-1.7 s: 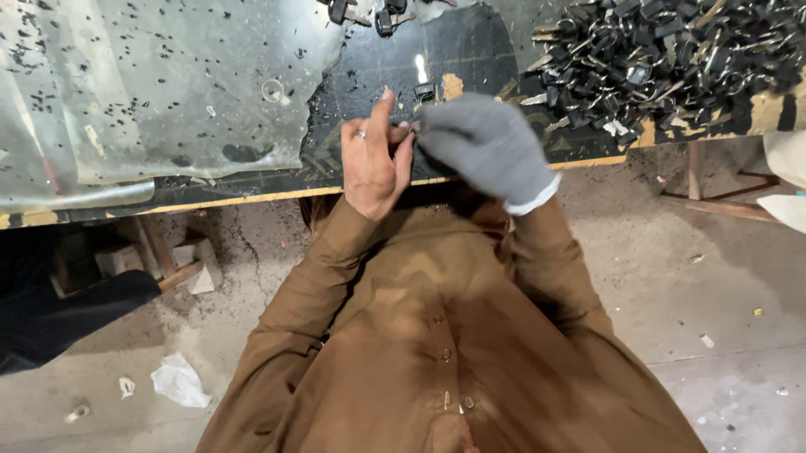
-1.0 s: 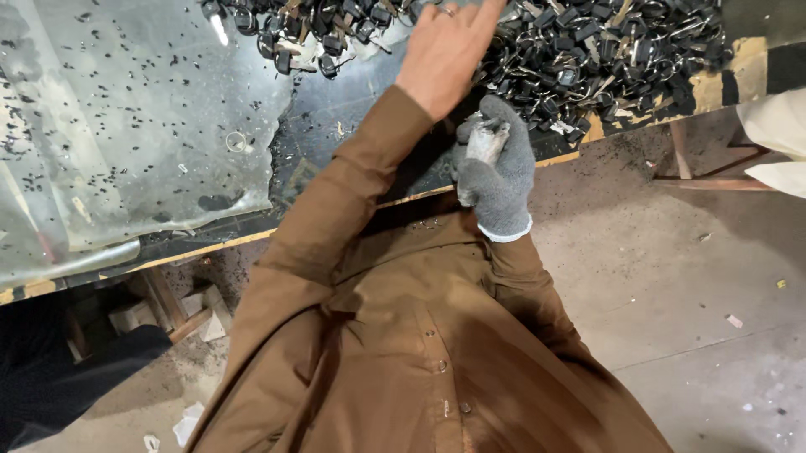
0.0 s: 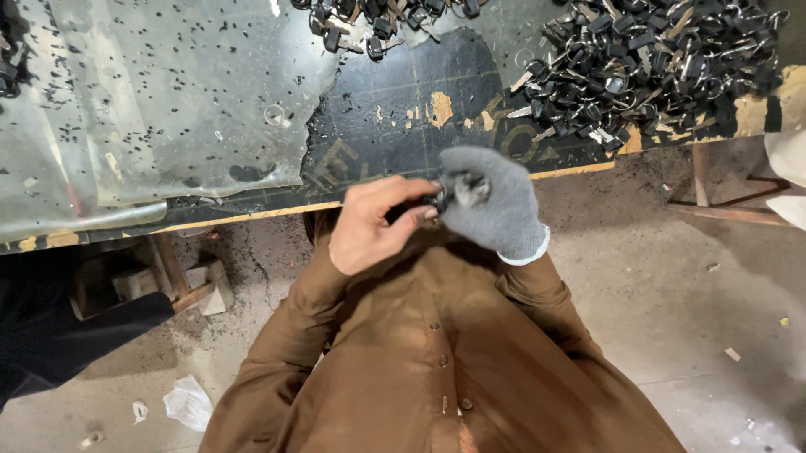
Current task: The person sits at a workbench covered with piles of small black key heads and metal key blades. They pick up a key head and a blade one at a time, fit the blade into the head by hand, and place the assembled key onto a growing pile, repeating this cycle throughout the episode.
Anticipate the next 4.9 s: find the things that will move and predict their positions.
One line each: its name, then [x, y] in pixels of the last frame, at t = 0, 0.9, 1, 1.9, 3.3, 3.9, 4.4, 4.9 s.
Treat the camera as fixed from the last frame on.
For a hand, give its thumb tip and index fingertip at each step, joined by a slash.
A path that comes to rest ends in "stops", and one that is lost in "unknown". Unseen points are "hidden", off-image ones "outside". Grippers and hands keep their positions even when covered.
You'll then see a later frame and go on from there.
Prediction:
tape-wrapped trimming knife: [470, 190] [453, 161] [446, 152] [427, 149] [423, 156] [421, 157] [420, 158] [431, 161]
black-headed keys on a ring: [436, 201] [419, 123] [420, 125] [417, 122] [410, 113] [409, 111] [412, 111] [394, 125]
left hand: [420, 209]/[424, 188] [413, 147]/[415, 131] [406, 153]/[415, 136] [412, 146]/[414, 137] [388, 141]/[397, 112] [394, 148]/[371, 105] [398, 162]/[379, 121] [369, 167]/[372, 140]
right hand: [443, 196]/[451, 153] [439, 165]/[447, 143] [437, 155]/[444, 128] [422, 146]/[427, 134] [421, 159]/[417, 133] [407, 145]/[400, 120] [409, 153]/[406, 122] [400, 177]/[398, 151]

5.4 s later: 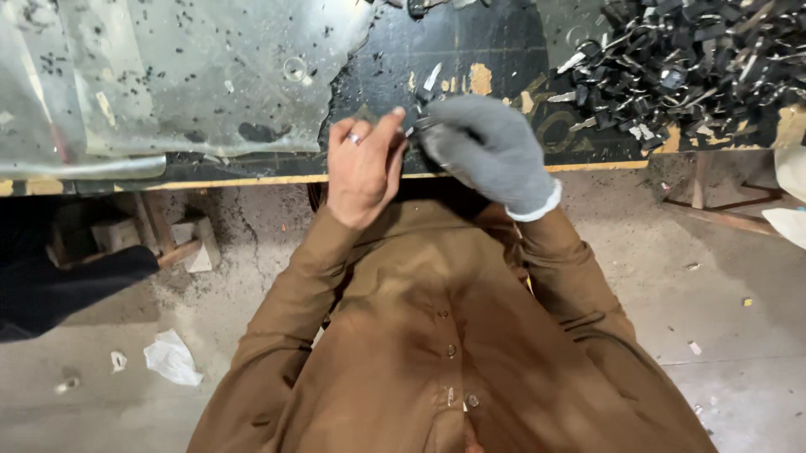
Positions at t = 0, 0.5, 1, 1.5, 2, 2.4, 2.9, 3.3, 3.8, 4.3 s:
tape-wrapped trimming knife: [472, 144] [485, 149] [472, 134] [473, 125] [469, 136] [447, 141] [538, 122] [532, 123] [506, 111] [456, 135]
black-headed keys on a ring: [422, 107] [448, 155] [455, 94] [455, 91] [425, 73] [427, 87] hidden hidden hidden hidden
black-headed keys on a ring: hidden hidden hidden hidden hidden hidden hidden hidden [461, 107] [452, 93]
left hand: [402, 142]/[397, 109] [437, 175]/[438, 156] [433, 119]/[436, 101] [430, 113]/[433, 97] [407, 110]/[419, 75] [418, 130]/[412, 91] [471, 25]/outside unknown
right hand: [436, 153]/[433, 110] [455, 160]/[473, 106] [464, 140]/[474, 103] [462, 125]/[471, 97] [457, 138]/[467, 101] [438, 133]/[439, 99] [525, 136]/[559, 76] [507, 134]/[552, 79] [491, 112]/[510, 73] [449, 139]/[448, 107]

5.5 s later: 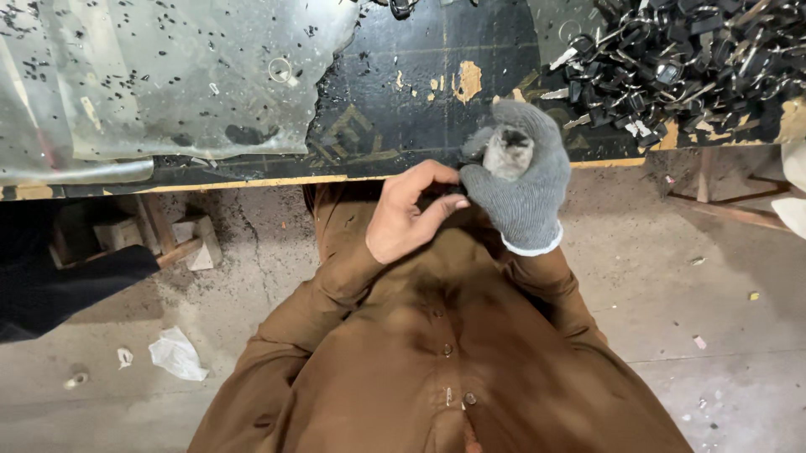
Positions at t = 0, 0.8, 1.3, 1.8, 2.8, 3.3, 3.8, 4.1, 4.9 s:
tape-wrapped trimming knife: [508, 154] [456, 128] [462, 123] [449, 112] [448, 142] [500, 144] [549, 147] [538, 149] [523, 120]
black-headed keys on a ring: [453, 189] [444, 97] [441, 99] [436, 84] [426, 91] [421, 84] outside hidden hidden
black-headed keys on a ring: hidden hidden hidden hidden hidden hidden hidden [551, 64] [482, 115]
left hand: [465, 197]/[459, 174] [417, 127]/[430, 109] [426, 112]/[432, 99] [417, 97]/[431, 70] [401, 115]/[410, 90] [403, 131]/[401, 92] [455, 7]/outside [532, 59]/[559, 41] [447, 137]/[475, 109]
right hand: [472, 161]/[507, 108] [444, 132]/[452, 94] [448, 130]/[463, 94] [442, 117]/[448, 85] [440, 143]/[443, 110] [418, 125]/[415, 98] [539, 159]/[575, 90] [532, 163]/[556, 99] [496, 104]/[515, 105]

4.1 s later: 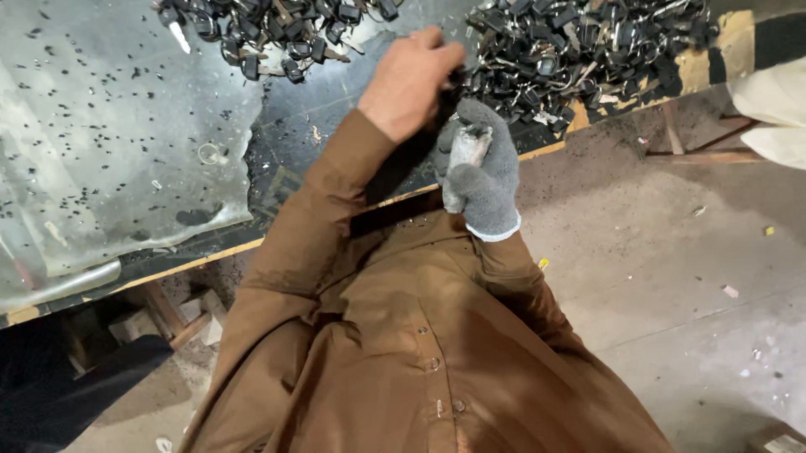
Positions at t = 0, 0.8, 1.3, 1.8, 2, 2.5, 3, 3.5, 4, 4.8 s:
tape-wrapped trimming knife: [465, 157] [433, 139] [398, 151] [365, 162] [364, 153] hidden hidden hidden hidden hidden
black-headed keys on a ring: [456, 79] [398, 143] [358, 127] [340, 136] [338, 136] [354, 113] [358, 126] [360, 127] [357, 125] [358, 120]
left hand: [438, 80]/[455, 59] [376, 170]/[389, 140] [346, 150]/[342, 135] [345, 164]/[350, 152] [351, 161]/[348, 149] [348, 133]/[344, 108] [353, 167]/[358, 150] [352, 169]/[360, 153] [357, 156]/[354, 146] [353, 157]/[354, 147]
right hand: [461, 172]/[468, 109] [406, 131]/[421, 129] [381, 159]/[375, 137] [357, 167]/[357, 151] [364, 161]/[351, 135] [405, 127]/[405, 111] [367, 162]/[362, 146] [376, 165]/[369, 142] [366, 163]/[354, 144] [363, 155]/[370, 144]

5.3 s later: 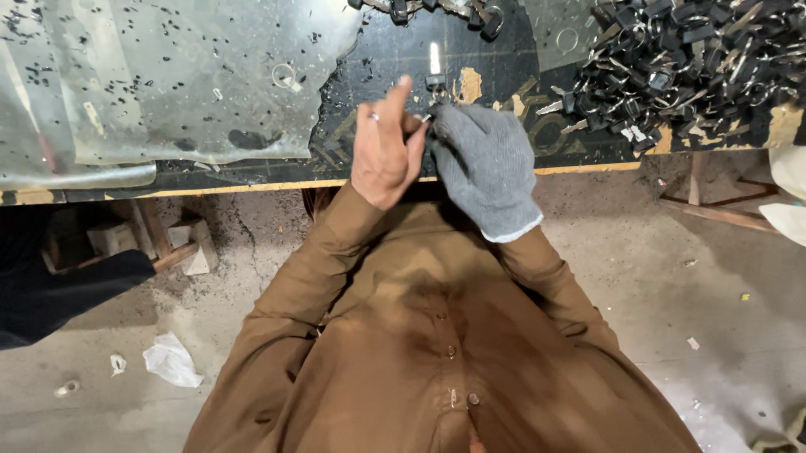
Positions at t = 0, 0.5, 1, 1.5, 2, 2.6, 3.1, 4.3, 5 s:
tape-wrapped trimming knife: [441, 141] [472, 142] [500, 143] [525, 144] [508, 155] [463, 143] [458, 133] [451, 138] [492, 180]
black-headed keys on a ring: [436, 91] [409, 89] [413, 93] hidden hidden hidden hidden hidden hidden
black-headed keys on a ring: hidden hidden hidden hidden [476, 139] [441, 104] [437, 97] [434, 91] [418, 93]
left hand: [416, 124]/[402, 81] [392, 125]/[396, 94] [408, 151]/[402, 110] [381, 46]/outside [447, 139]/[484, 118] [418, 139]/[429, 121] [425, 124]/[426, 113] [402, 126]/[411, 103] [409, 154]/[397, 116]
right hand: [443, 145]/[443, 120] [436, 157]/[432, 126] [420, 142]/[412, 114] [523, 149]/[538, 82] [478, 171]/[521, 126] [457, 147]/[467, 112] [449, 137]/[455, 102] [435, 138]/[434, 114] [422, 137]/[418, 110]

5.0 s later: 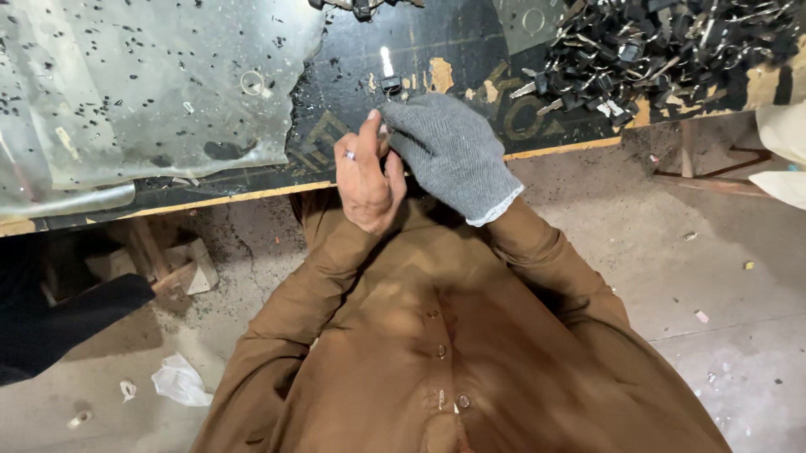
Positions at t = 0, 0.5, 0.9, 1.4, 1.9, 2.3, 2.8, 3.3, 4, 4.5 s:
tape-wrapped trimming knife: [472, 169] [500, 193] [496, 189] [474, 166] [444, 130] [444, 127] [441, 122] [438, 118] [422, 116] hidden
black-headed keys on a ring: hidden hidden [533, 86] [440, 169] [423, 93] [416, 94] [416, 78] [419, 77] [417, 65] [421, 71]
left hand: [389, 152]/[371, 114] [498, 60]/outside [525, 105]/[543, 7] [439, 194]/[456, 168] [401, 130]/[412, 112] [403, 118]/[402, 96] [404, 122]/[416, 105] [407, 103]/[408, 94] [391, 104]/[403, 68] [406, 128]/[403, 80]
right hand: [397, 133]/[391, 106] [477, 214]/[495, 143] [461, 220]/[486, 152] [445, 166]/[445, 120] [438, 138]/[442, 107] [432, 129]/[432, 102] [423, 118]/[426, 105] [437, 119]/[441, 84] [421, 119]/[417, 93] [421, 123]/[413, 94]

